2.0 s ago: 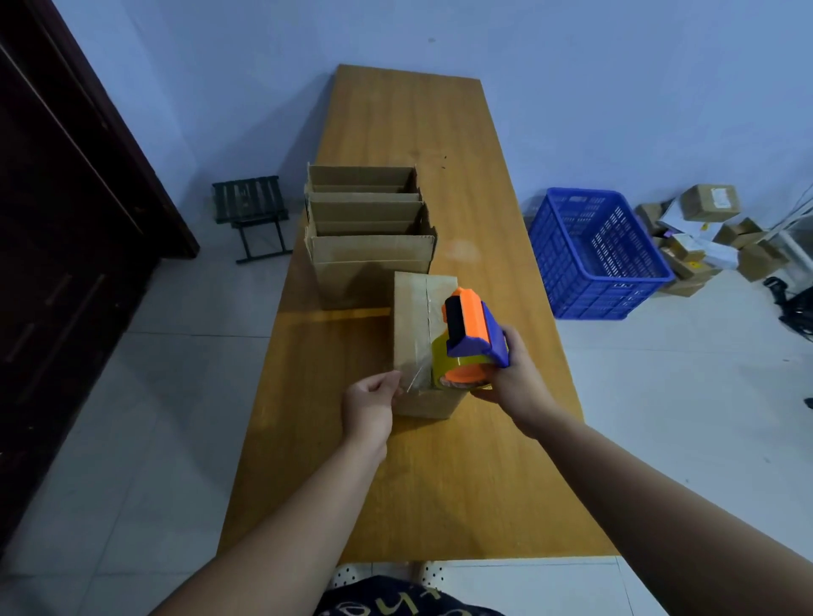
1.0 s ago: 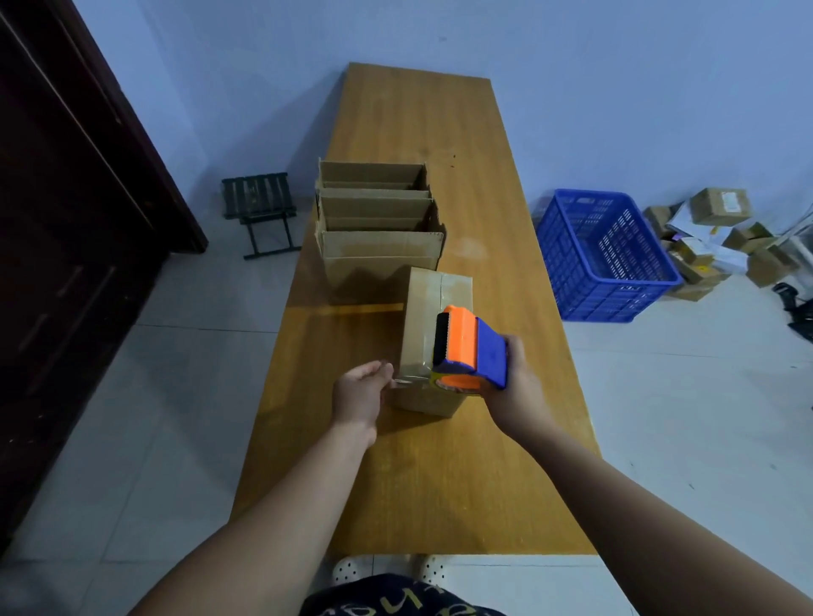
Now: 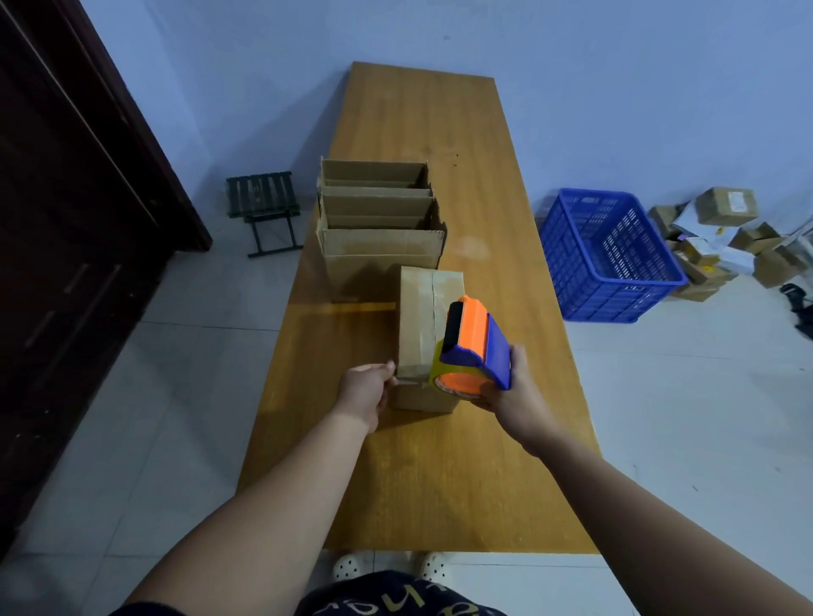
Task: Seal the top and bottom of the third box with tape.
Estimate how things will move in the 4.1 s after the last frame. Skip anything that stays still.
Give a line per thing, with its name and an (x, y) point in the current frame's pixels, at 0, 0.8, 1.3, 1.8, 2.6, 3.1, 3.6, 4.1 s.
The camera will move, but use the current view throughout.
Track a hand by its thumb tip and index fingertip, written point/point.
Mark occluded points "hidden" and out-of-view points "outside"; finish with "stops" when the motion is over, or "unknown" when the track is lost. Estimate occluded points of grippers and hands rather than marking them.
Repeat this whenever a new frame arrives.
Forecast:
orange and blue tape dispenser: (470, 349) (464, 350) (464, 350) (464, 351) (436, 351) (454, 352) (452, 353) (499, 367)
left hand: (392, 367)/(398, 370) (389, 364)/(397, 373) (375, 400)/(369, 369) (422, 399)/(413, 326) (441, 415)/(426, 372) (435, 418)/(424, 363) (430, 418)/(420, 368) (425, 413)/(427, 337)
right hand: (473, 378)/(485, 350) (468, 379)/(484, 351) (470, 378)/(484, 353) (470, 377)/(484, 349) (457, 377)/(459, 305) (456, 373)/(477, 333) (466, 365)/(471, 330) (533, 368)/(524, 340)

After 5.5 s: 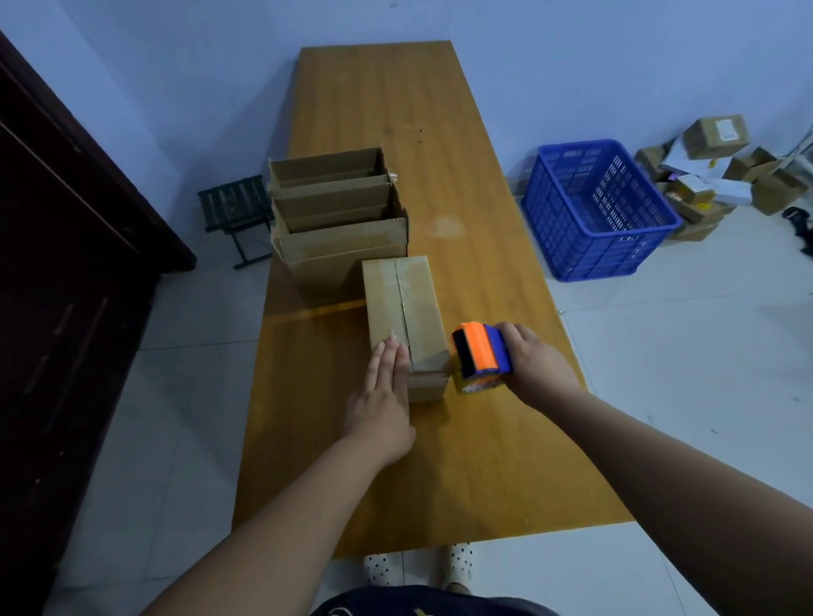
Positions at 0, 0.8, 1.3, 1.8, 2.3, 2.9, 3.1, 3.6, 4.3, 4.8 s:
orange and blue tape dispenser: (484, 356) (503, 353) (528, 343) (506, 354) (497, 363) (516, 369) (519, 373) (515, 355) (531, 408) (517, 369)
left hand: (405, 413)/(401, 335) (393, 404)/(401, 333) (398, 401)/(400, 332) stops
right hand: (490, 365)/(491, 330) (519, 360)/(519, 331) (538, 356)/(541, 327) (529, 356)/(518, 321) (504, 386)/(497, 323) (470, 368)/(476, 349) (478, 375)/(477, 365) (481, 369)/(484, 353) (498, 376)/(503, 348) (492, 371)/(477, 330)

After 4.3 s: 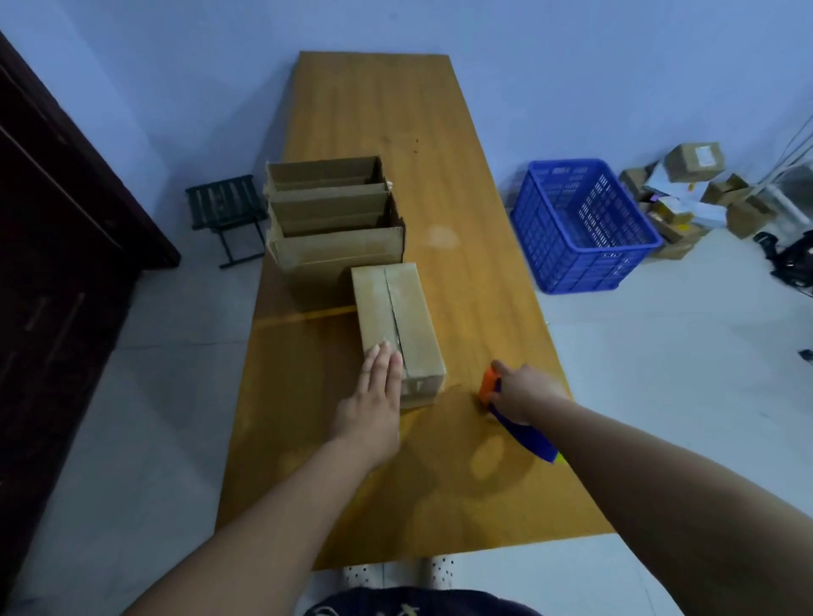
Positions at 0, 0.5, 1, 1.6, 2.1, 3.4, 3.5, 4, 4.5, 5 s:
orange and blue tape dispenser: (521, 419) (507, 381) (504, 373) (510, 379) stops
left hand: (392, 409)/(394, 341) (391, 409)/(393, 340) (393, 409)/(394, 341) (395, 392)/(393, 340) (391, 393)/(397, 341) (357, 379)/(369, 346) (358, 377)/(371, 347) (370, 386)/(374, 360) (378, 386)/(375, 363) (397, 380)/(380, 364)
right hand: (489, 387)/(494, 359) (482, 381)/(468, 340) (461, 381)/(465, 347) (471, 344)/(461, 329) (437, 368)/(436, 359) (436, 389)/(413, 353) (436, 393)/(414, 353) (430, 401)/(417, 358) (429, 401)/(421, 363) (418, 402)/(419, 357)

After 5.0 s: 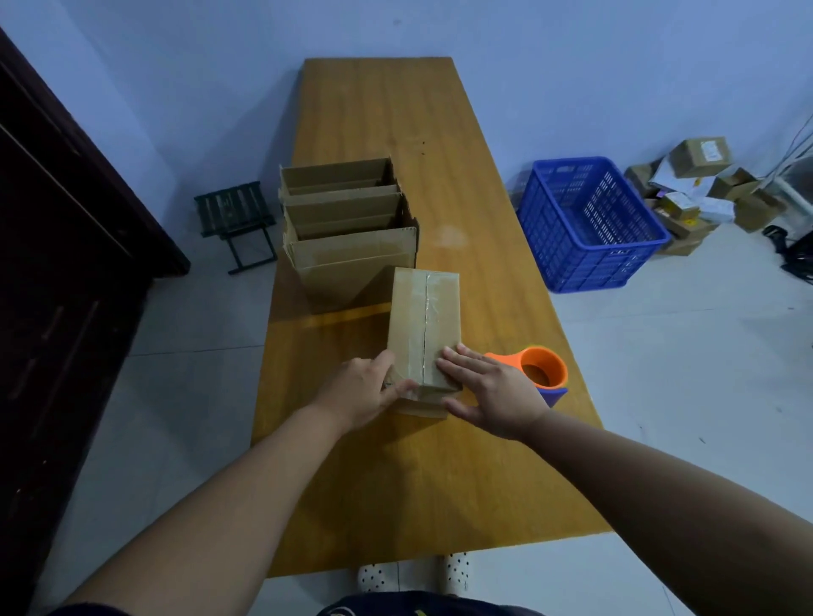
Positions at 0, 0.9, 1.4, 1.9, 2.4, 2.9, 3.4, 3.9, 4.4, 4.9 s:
orange and blue tape dispenser: (528, 373) (528, 373) (528, 373) (528, 373) (528, 373) (518, 372) (526, 371) (533, 386) (541, 404) (542, 420)
taped brown cardboard box: (423, 339) (423, 339) (425, 339) (425, 338) (424, 340) (426, 338) (421, 334) (409, 350) (401, 384) (393, 388)
left hand: (418, 377)/(399, 362) (403, 386)/(394, 366) (417, 385)/(421, 334) (407, 380)/(420, 333) (391, 380)/(420, 336) (477, 383)/(445, 352) (449, 387)/(436, 327) (392, 400)/(407, 330) (429, 410)/(409, 366) (472, 404)/(458, 353)
right hand: (439, 398)/(437, 354) (444, 399)/(439, 361) (432, 398)/(436, 354) (436, 399)/(433, 354) (441, 396)/(430, 350) (504, 389)/(522, 343) (493, 390)/(490, 351) (500, 401)/(501, 363) (511, 418)/(507, 377) (515, 433)/(501, 396)

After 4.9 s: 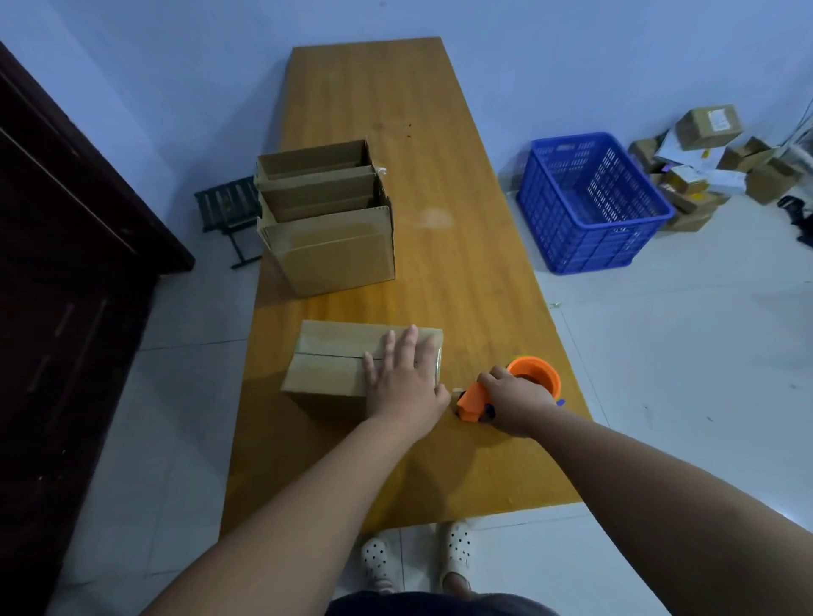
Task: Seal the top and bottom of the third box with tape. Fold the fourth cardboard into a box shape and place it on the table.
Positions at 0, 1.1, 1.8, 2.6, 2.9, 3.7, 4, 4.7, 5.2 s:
taped brown cardboard box: (365, 365) (401, 333) (397, 330) (352, 382) (338, 388) (344, 345) (348, 339) (349, 303) (354, 297)
left hand: (442, 378)/(429, 328) (406, 376)/(434, 334) (431, 364)/(420, 327) (328, 308)/(284, 289) (280, 314)/(271, 328) (262, 311)/(281, 314) (302, 354)/(297, 298) (311, 305)/(299, 268) (332, 295)/(319, 309)
right hand: (493, 408)/(481, 372) (499, 407)/(488, 360) (459, 408)/(455, 346) (391, 353)/(398, 351) (377, 362)/(387, 383) (391, 301)/(385, 299) (380, 347)/(382, 298) (396, 257)/(387, 264) (406, 252)/(398, 255)

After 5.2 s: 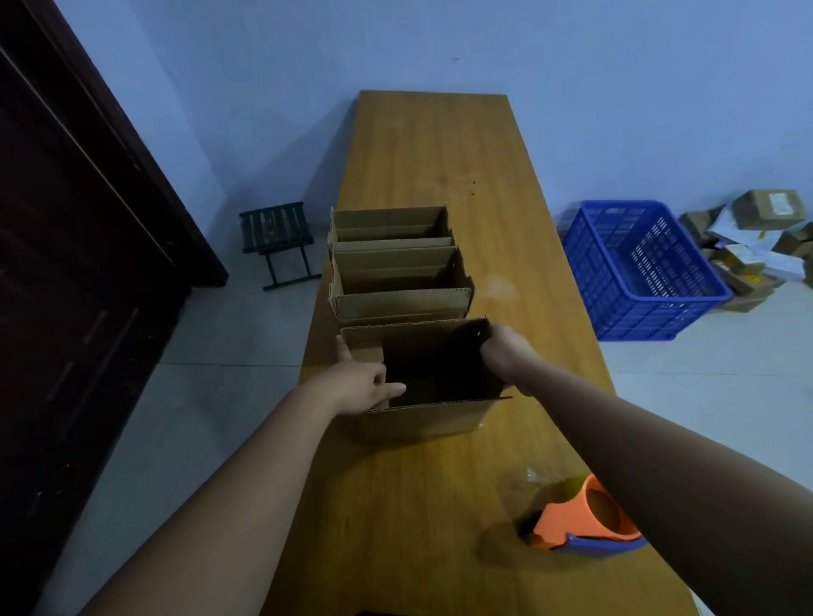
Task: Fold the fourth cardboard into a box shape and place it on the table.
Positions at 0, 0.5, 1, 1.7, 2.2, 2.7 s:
taped brown cardboard box: (419, 380) (404, 367) (403, 361) (407, 372) (434, 365) (463, 358)
open brown cardboard box: (401, 288) (401, 288) (401, 288) (399, 298) (428, 294) (457, 289)
open brown cardboard box: (391, 231) (391, 231) (391, 231) (390, 231) (423, 227) (457, 222)
left hand: (403, 385)/(384, 395) (340, 364)/(336, 316) (256, 308)/(296, 298) (307, 262)/(336, 266) unknown
right hand: (486, 342)/(473, 340) (466, 328)/(464, 318) (516, 267)/(493, 280) (461, 260)/(448, 281) unknown

